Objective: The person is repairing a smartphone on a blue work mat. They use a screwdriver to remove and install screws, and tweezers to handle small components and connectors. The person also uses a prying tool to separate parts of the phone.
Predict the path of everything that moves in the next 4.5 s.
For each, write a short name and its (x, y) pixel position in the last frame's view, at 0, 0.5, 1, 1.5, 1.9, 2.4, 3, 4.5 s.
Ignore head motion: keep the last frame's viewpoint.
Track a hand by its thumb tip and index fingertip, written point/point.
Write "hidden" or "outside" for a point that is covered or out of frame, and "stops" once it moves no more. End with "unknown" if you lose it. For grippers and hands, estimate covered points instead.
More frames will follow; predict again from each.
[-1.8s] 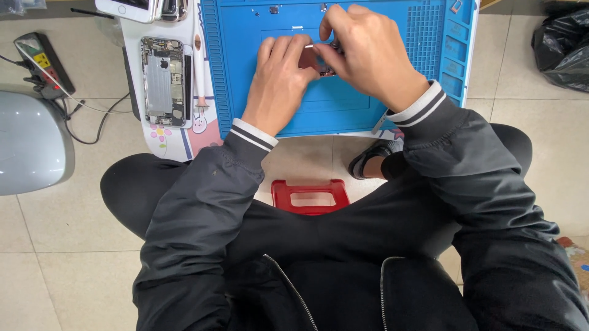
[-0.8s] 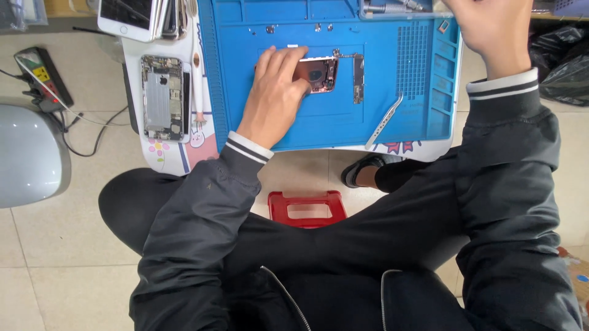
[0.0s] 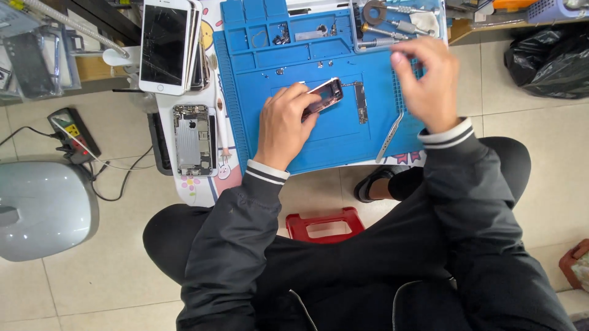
rose-gold phone housing: (313, 100) (330, 122) (331, 143) (335, 146) (318, 141) (311, 140) (294, 132) (312, 117)
metal tweezers: (390, 137) (390, 137) (390, 137) (390, 137) (400, 145) (474, 88) (470, 79) (460, 76)
left hand: (316, 113)/(318, 98) (320, 121)/(316, 109) (329, 115)/(329, 100) (326, 117)/(327, 111) (313, 110)/(316, 104) (311, 107)/(309, 100) (304, 107)/(296, 85) (315, 124)/(328, 91)
right hand: (395, 52)/(390, 54) (348, 109)/(340, 105) (342, 130)/(338, 124) (399, 121)/(391, 115) (400, 126)/(400, 128) (445, 80)/(427, 92) (428, 83)/(434, 81) (422, 77)/(425, 78)

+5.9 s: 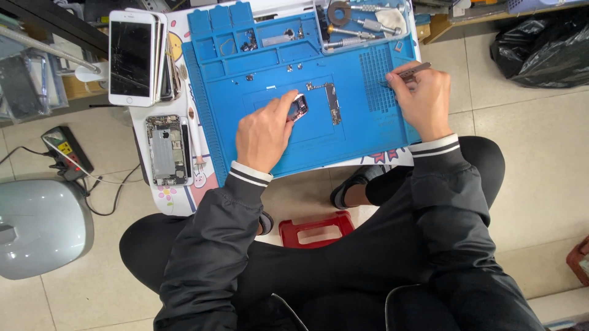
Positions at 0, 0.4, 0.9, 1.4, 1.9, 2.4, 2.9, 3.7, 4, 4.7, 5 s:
metal tweezers: (408, 73) (407, 73) (393, 80) (321, 114) (319, 112) (319, 111) (319, 113) (318, 114) (328, 111) (383, 93) (379, 96)
left hand: (289, 117)/(294, 92) (287, 123)/(294, 94) (284, 124)/(283, 107) (281, 126)/(282, 115) (280, 124)/(283, 117) (280, 122)/(282, 118) (281, 123)/(282, 119) (281, 123)/(282, 117) (280, 122)/(282, 116) (282, 121)/(281, 119) (282, 117)/(282, 114)
right hand: (389, 74)/(391, 79) (391, 74)/(393, 76) (376, 77)/(374, 82) (307, 114)/(307, 117) (306, 111)/(305, 115) (305, 111)/(304, 115) (305, 111)/(304, 115) (304, 113)/(303, 116) (311, 109)/(312, 115) (385, 102)/(379, 93) (383, 73)/(380, 57)

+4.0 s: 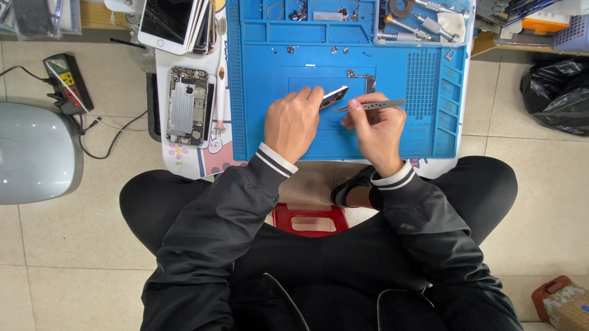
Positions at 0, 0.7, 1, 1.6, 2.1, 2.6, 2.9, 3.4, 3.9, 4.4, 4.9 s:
gray precision screwdriver: (432, 27) (432, 27) (432, 27) (433, 27) (436, 32) (348, 92) stops
metal tweezers: (372, 106) (428, 100) (419, 99) stops
left hand: (312, 105)/(317, 100) (314, 104)/(315, 102) (315, 101)/(318, 97) (325, 106)/(319, 96) stops
right hand: (352, 99)/(350, 106) (424, 110)/(420, 99) (433, 78)/(432, 61) (437, 30)/(440, 21) (444, 19)/(442, 26) (342, 90)/(347, 90) stops

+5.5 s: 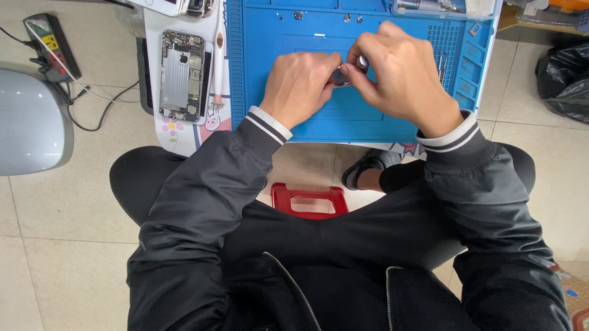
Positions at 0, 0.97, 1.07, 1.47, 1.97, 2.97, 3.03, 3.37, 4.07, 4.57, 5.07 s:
left hand: (333, 72)/(326, 77) (328, 74)/(326, 76) (331, 73)/(326, 75) (328, 74)/(327, 75) (328, 74)/(328, 75) (324, 76)/(318, 74) (324, 76)/(317, 73) (324, 79)/(316, 73) (325, 79)/(317, 70) (326, 78)/(318, 73) (327, 80)/(317, 68)
right hand: (347, 63)/(358, 62) (340, 65)/(353, 65) (341, 63)/(354, 64) (340, 65)/(353, 66) (340, 64)/(353, 66) (340, 48)/(340, 46) (338, 46)/(340, 43) (343, 45)/(336, 42) (341, 40)/(334, 40) (334, 42)/(332, 40) (335, 49)/(338, 44)

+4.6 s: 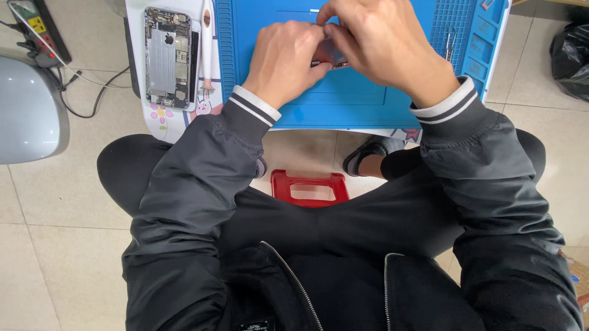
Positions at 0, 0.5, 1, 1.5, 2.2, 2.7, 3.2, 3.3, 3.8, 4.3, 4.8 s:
right hand: (332, 20)/(329, 17) (333, 27)/(336, 21) (341, 30)/(343, 24) (333, 38)/(330, 27) (335, 31)/(332, 18) (335, 35)/(337, 27) (333, 38)/(337, 29) (329, 36)/(338, 29) (329, 33)/(338, 27) (331, 36)/(336, 23) (353, 36)/(358, 27)

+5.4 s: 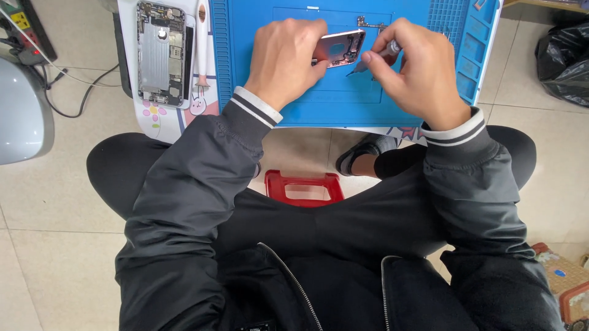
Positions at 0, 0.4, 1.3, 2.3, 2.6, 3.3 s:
gray precision screwdriver: (375, 58) (369, 49) (359, 53) (339, 56) (340, 52) (338, 51)
left hand: (325, 59)/(312, 48) (323, 55)/(312, 54) (327, 54)/(314, 58) (319, 57)/(314, 54) (318, 57)/(315, 55) (314, 55)/(316, 53)
right hand: (370, 50)/(381, 52) (353, 43)/(369, 43) (346, 48)/(359, 47) (340, 45)/(340, 50) (339, 47)/(344, 45) (324, 34)/(348, 44)

